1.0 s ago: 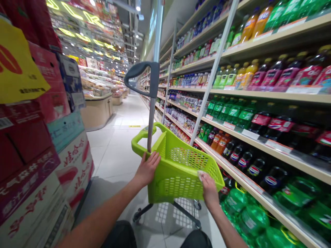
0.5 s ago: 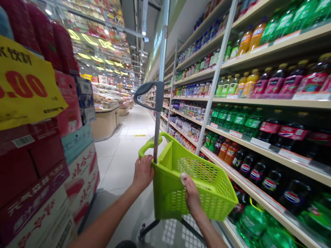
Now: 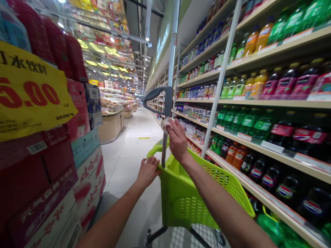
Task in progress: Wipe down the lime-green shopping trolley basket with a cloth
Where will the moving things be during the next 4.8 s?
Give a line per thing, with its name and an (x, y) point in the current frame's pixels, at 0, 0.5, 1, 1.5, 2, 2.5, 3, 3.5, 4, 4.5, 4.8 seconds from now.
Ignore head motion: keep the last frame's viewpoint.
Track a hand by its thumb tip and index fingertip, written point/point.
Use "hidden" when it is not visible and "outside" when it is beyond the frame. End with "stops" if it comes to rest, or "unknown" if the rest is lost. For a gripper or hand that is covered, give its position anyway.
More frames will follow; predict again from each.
lime-green shopping trolley: (190, 189) (190, 182) (188, 181) (189, 180) (190, 180) (193, 181) (186, 178) (182, 176) (184, 177) (188, 181) (190, 183)
small white cloth: (166, 124) (158, 160) (162, 199) (173, 168) (190, 180) (204, 184) (219, 188) (209, 183) (184, 173) (161, 170) (167, 184)
left hand: (159, 170)/(160, 162) (158, 167)/(158, 163) (159, 170)/(159, 163) (158, 171)/(162, 161) (171, 182)/(177, 173) (175, 183)/(180, 173) (168, 179)/(174, 169) (166, 179)/(171, 168) (164, 178)/(170, 167) (150, 171)/(158, 160) (151, 171)/(159, 160)
right hand: (170, 136)/(164, 127) (162, 168)/(157, 162) (164, 199)/(158, 197) (174, 182)/(169, 172) (198, 188)/(191, 178) unknown

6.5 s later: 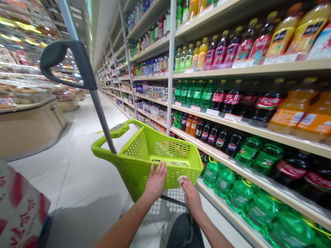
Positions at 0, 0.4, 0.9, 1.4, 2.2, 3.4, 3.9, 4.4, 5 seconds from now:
lime-green shopping trolley: (153, 162) (151, 162) (150, 161) (150, 161) (148, 164) (146, 167) stops
small white cloth: (182, 180) (194, 183) (193, 174) (174, 170) (152, 171) (111, 185) (101, 165) (91, 108) (99, 142)
left hand: (162, 179)/(167, 167) (163, 180)/(170, 168) (169, 185)/(176, 172) (155, 184)/(161, 169) (136, 185)/(141, 170) (98, 190)/(99, 170) (86, 180)/(85, 160) (90, 157)/(88, 139) (92, 156)/(92, 138)
right hand: (187, 187)/(180, 179) (200, 190)/(193, 181) (196, 185)/(190, 174) (180, 182)/(173, 174) (156, 181)/(149, 175) (111, 185)/(107, 183) (106, 172)/(100, 169) (102, 124)/(91, 121) (106, 142)/(97, 140)

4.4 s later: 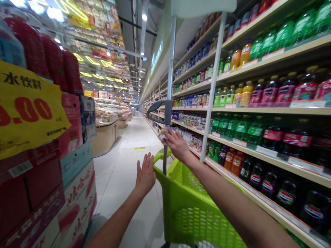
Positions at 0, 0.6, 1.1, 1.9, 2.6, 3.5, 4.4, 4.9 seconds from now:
lime-green shopping trolley: (197, 200) (197, 200) (198, 197) (197, 195) (196, 192) (183, 190) (182, 190) (183, 187)
small white cloth: (163, 136) (161, 162) (169, 174) (220, 202) (237, 213) (190, 190) (161, 183) (170, 187)
left hand: (152, 172)/(153, 157) (154, 172)/(155, 157) (162, 187)/(166, 173) (176, 196)/(181, 183) (176, 194)/(180, 181) (169, 200)/(172, 185) (153, 184)/(157, 176) (155, 184)/(155, 175)
right hand: (168, 148)/(161, 145) (166, 163)/(160, 160) (170, 180)/(166, 172) (220, 211)/(211, 200) (243, 226)/(233, 209) (198, 198)/(191, 188) (168, 187)/(163, 177) (167, 205)/(162, 196)

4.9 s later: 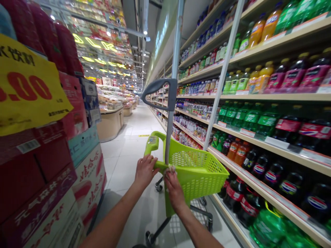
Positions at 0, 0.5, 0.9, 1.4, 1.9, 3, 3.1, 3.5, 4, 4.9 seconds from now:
lime-green shopping trolley: (184, 171) (180, 164) (174, 163) (166, 166) (167, 166) (167, 169) (166, 169) (165, 167) (167, 163) (168, 162)
small white cloth: (171, 170) (171, 166) (171, 168) (175, 165) (183, 162) (163, 155) (186, 161) (181, 157) stops
left hand: (156, 167)/(157, 159) (162, 172)/(163, 159) (167, 173)/(167, 162) (169, 162)/(169, 156) (166, 164)/(164, 155) (164, 157)/(164, 150) (185, 163)/(184, 154) (181, 163)/(181, 154) (179, 164)/(182, 156) (178, 165)/(182, 157)
right hand: (168, 186)/(163, 178) (175, 172)/(168, 163) (179, 174)/(170, 167) (180, 175)/(171, 167) (188, 175)/(181, 165) (189, 171)/(187, 157) (190, 172)/(189, 156) (196, 167)/(198, 155) (195, 168)/(197, 156) (195, 169)/(196, 158)

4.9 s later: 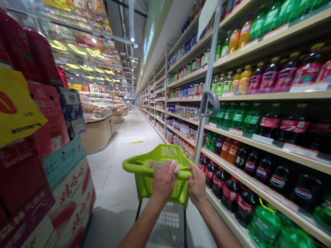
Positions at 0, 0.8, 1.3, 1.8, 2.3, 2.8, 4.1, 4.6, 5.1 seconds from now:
small white cloth: (175, 167) (159, 162) (167, 165) (169, 164) (178, 168) (165, 168) (170, 164) (155, 162) (163, 163)
left hand: (172, 173)/(175, 165) (163, 169)/(166, 161) (165, 171)/(169, 163) (167, 170)/(170, 162) (173, 172)/(176, 165) (158, 172)/(162, 164) (173, 171)/(176, 163) (157, 168)/(160, 159) (164, 170)/(168, 162)
right hand: (189, 176)/(190, 164) (190, 177)/(188, 166) (191, 177)/(188, 168) (191, 177)/(189, 168) (192, 178)/(189, 169) (194, 178)/(191, 169) (198, 178)/(198, 165) (193, 177)/(192, 164) (191, 175)/(188, 167)

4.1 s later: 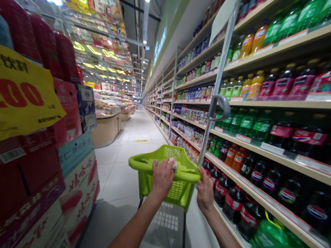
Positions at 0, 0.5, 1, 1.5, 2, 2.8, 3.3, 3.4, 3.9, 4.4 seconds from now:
small white cloth: (173, 164) (159, 161) (167, 163) (173, 166) (186, 172) (149, 159) (154, 161) (162, 162) (172, 163) (184, 169)
left hand: (176, 171)/(179, 164) (161, 167)/(164, 159) (167, 169)/(171, 162) (170, 171)/(174, 164) (179, 175)/(184, 168) (152, 164)/(155, 157) (157, 167)/(162, 159) (163, 168)/(168, 161) (171, 170)/(176, 163) (179, 172)/(183, 166)
right hand: (200, 182)/(202, 168) (196, 180)/(196, 167) (193, 177)/(191, 169) (191, 179)/(188, 172) (192, 178)/(189, 172) (194, 179)/(190, 172) (195, 179)/(191, 172) (195, 178)/(191, 172) (195, 180)/(194, 169) (194, 179)/(194, 168)

